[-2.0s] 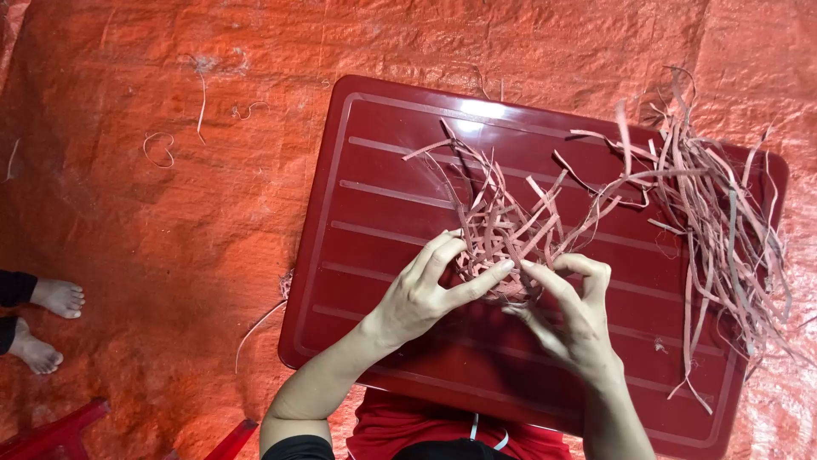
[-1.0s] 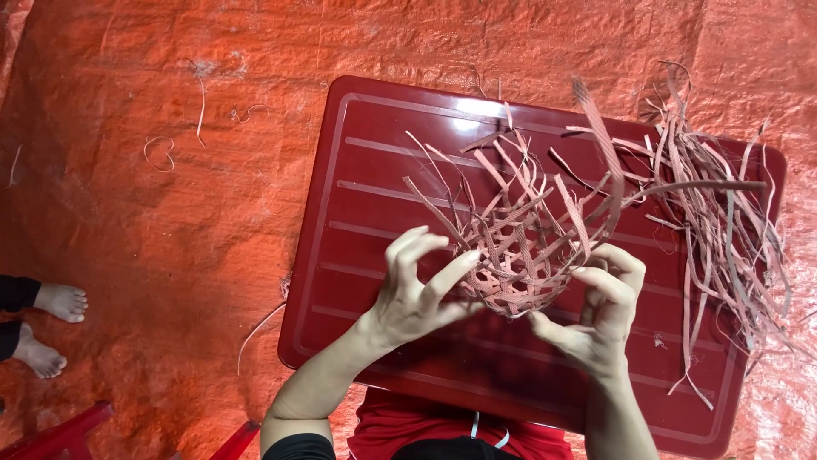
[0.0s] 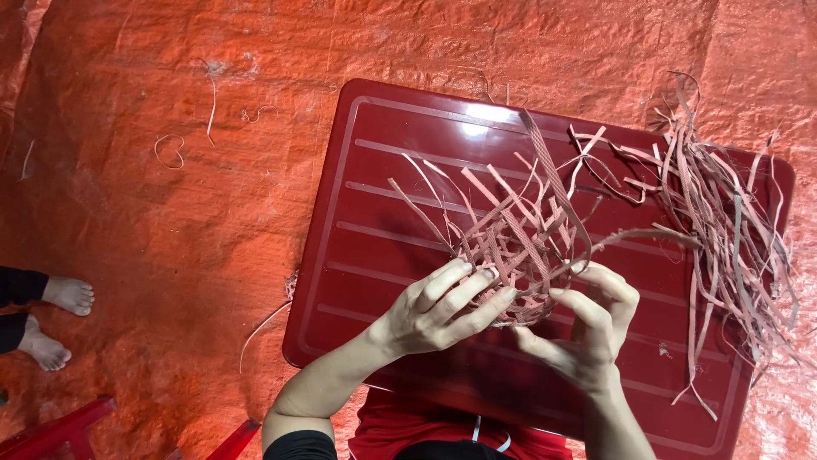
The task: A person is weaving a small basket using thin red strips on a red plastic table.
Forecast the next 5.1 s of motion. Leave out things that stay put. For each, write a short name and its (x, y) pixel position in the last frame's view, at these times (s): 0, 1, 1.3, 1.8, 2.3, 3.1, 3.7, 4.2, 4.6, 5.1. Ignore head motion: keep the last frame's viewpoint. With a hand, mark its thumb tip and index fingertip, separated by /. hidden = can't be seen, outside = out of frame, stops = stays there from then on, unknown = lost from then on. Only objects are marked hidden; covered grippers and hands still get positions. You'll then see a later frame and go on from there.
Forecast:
left hand: (504, 299)/(509, 293) (500, 295)/(504, 287) (491, 314)/(482, 275) (484, 329)/(475, 263) (496, 323)/(470, 270) (491, 308)/(498, 294) (493, 305)/(498, 273) (484, 295)/(507, 283) (491, 313)/(498, 273) (488, 298)/(491, 276)
right hand: (513, 326)/(559, 290) (514, 311)/(542, 281) (520, 326)/(593, 296) (530, 340)/(575, 274) (521, 319)/(569, 281) (514, 325)/(535, 302) (507, 323)/(544, 279) (509, 325)/(534, 286) (505, 321)/(525, 291) (539, 336)/(604, 294)

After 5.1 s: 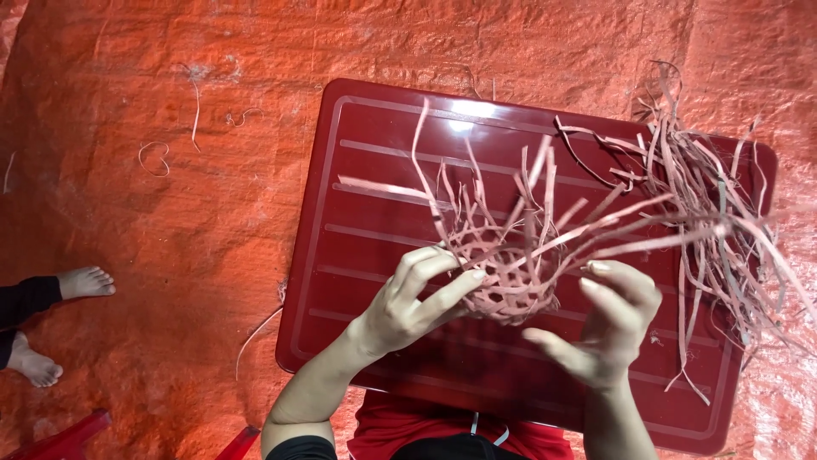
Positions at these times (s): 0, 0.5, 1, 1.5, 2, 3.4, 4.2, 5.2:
left hand: (475, 296)/(477, 274) (471, 313)/(468, 259) (490, 326)/(489, 273) (481, 315)/(482, 269) (484, 314)/(491, 281) (485, 308)/(480, 258) (489, 307)/(480, 270) (479, 304)/(464, 251)
right hand: (528, 331)/(590, 287) (516, 324)/(561, 264) (500, 325)/(529, 278) (510, 330)/(529, 277) (521, 285)/(534, 277) (498, 305)/(511, 264) (503, 307)/(504, 273) (510, 303)/(560, 256)

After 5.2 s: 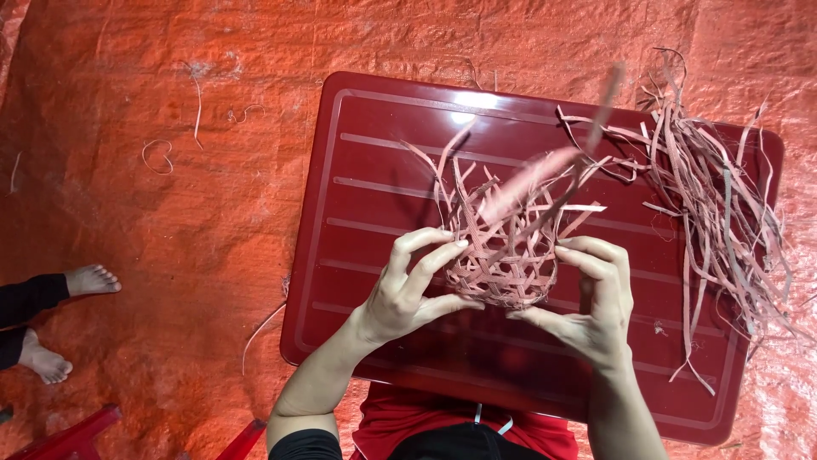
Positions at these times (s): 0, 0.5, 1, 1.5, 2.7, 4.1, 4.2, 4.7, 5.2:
small woven red basket: (503, 262) (496, 257) (499, 257) (495, 257) (498, 256) (498, 254) (499, 254) (523, 260) (521, 264)
left hand: (481, 296)/(465, 243) (476, 292)/(478, 241) (480, 289)/(484, 247) (478, 296)/(494, 251) (483, 289)/(484, 245) (468, 273)/(493, 249) (468, 272)/(492, 250) (480, 290)/(484, 244) (473, 293)/(467, 233)
right hand: (512, 295)/(562, 247) (507, 301)/(540, 253) (517, 293)/(525, 268) (507, 291)/(512, 261) (506, 298)/(537, 246) (503, 288)/(514, 255) (504, 287)/(515, 255) (541, 320)/(616, 265) (524, 313)/(572, 257)

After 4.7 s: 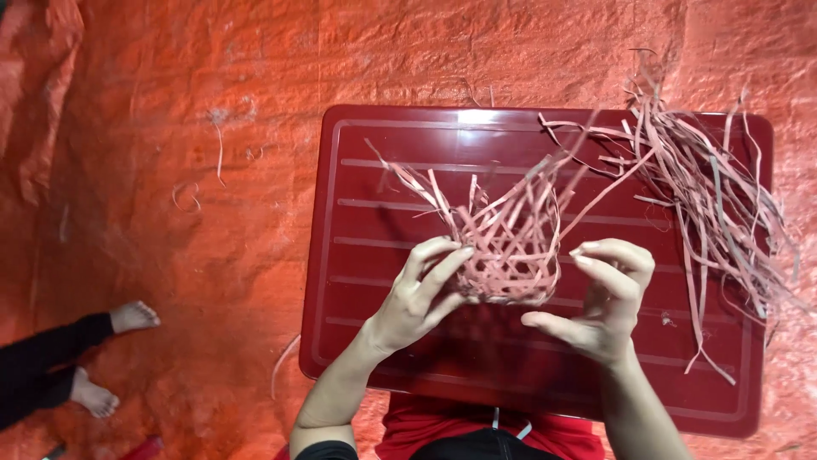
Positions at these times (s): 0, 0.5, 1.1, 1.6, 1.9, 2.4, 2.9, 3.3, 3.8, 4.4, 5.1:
small woven red basket: (507, 262) (504, 266) (498, 271) (498, 260) (488, 261) (486, 262) (482, 261) (486, 259) (476, 265) (479, 275) (494, 283)
left hand: (470, 293)/(468, 250) (467, 298)/(450, 241) (475, 298)/(474, 264) (481, 289)/(458, 244) (492, 304)/(496, 272) (479, 306)/(470, 262) (476, 302)/(466, 262) (479, 319)/(449, 252) (404, 282)/(420, 207) (420, 267)/(447, 243) (428, 265)/(454, 245)
right hand: (525, 315)/(585, 258) (512, 312)/(547, 255) (510, 316)/(530, 266) (509, 301)/(541, 254) (497, 302)/(512, 276) (499, 311)/(522, 250) (505, 299)/(519, 252) (506, 299)/(527, 255) (493, 296)/(518, 278) (537, 339)/(578, 252) (571, 251)/(546, 225)

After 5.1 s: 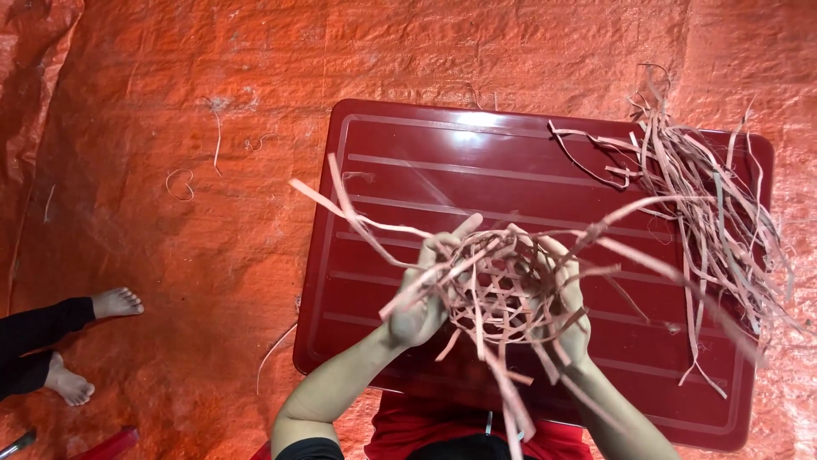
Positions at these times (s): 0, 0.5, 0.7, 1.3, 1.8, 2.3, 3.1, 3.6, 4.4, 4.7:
small woven red basket: (498, 286) (511, 304) (512, 299) (500, 281) (498, 279) (499, 280) (512, 305) (515, 306) (506, 323) (494, 293)
left hand: (433, 265)/(460, 246) (474, 292)/(497, 244) (465, 277)/(493, 240) (435, 263)/(465, 233) (432, 273)/(463, 250) (429, 296)/(459, 289) (461, 289)/(483, 253) (462, 290)/(481, 256) (464, 289)/(486, 266) (449, 266)/(466, 237)
right hand: (576, 256)/(551, 229) (556, 259)/(537, 244) (553, 247)/(525, 237) (536, 280)/(534, 233) (550, 265)/(533, 231) (548, 275)/(538, 236) (546, 275)/(521, 249) (553, 275)/(532, 248) (532, 285)/(506, 269) (564, 250)/(527, 224)

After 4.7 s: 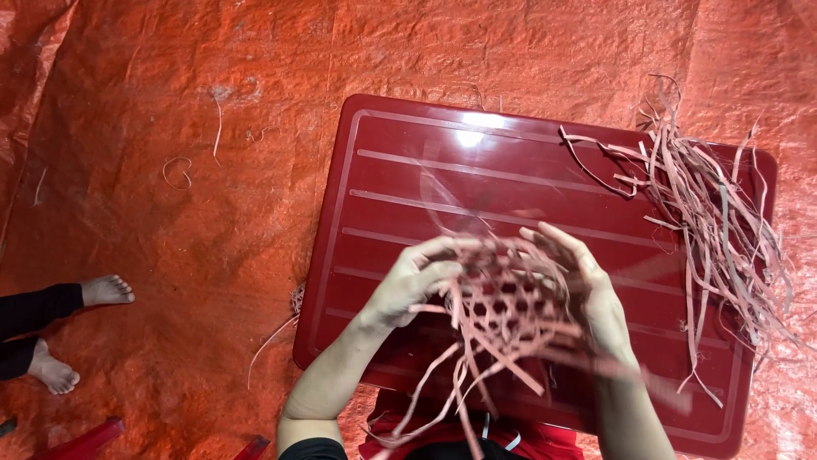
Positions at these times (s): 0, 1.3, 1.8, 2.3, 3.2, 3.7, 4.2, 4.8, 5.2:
small woven red basket: (506, 294) (498, 312) (503, 302) (525, 252) (505, 231) (505, 236) (503, 234) (509, 253) (516, 261)
left hand: (463, 265)/(480, 237) (467, 270)/(482, 248) (469, 257)/(482, 241) (469, 273)/(470, 222) (485, 289)/(457, 205) (482, 287)/(453, 206) (484, 283)/(449, 199) (478, 306)/(461, 234) (479, 310)/(466, 218)
right hand: (579, 254)/(541, 227) (542, 297)/(503, 248) (540, 294)/(509, 246) (547, 268)/(532, 228) (537, 284)/(545, 264) (537, 287)/(539, 253) (520, 288)/(534, 251) (561, 261)/(561, 228) (553, 261)/(552, 238)

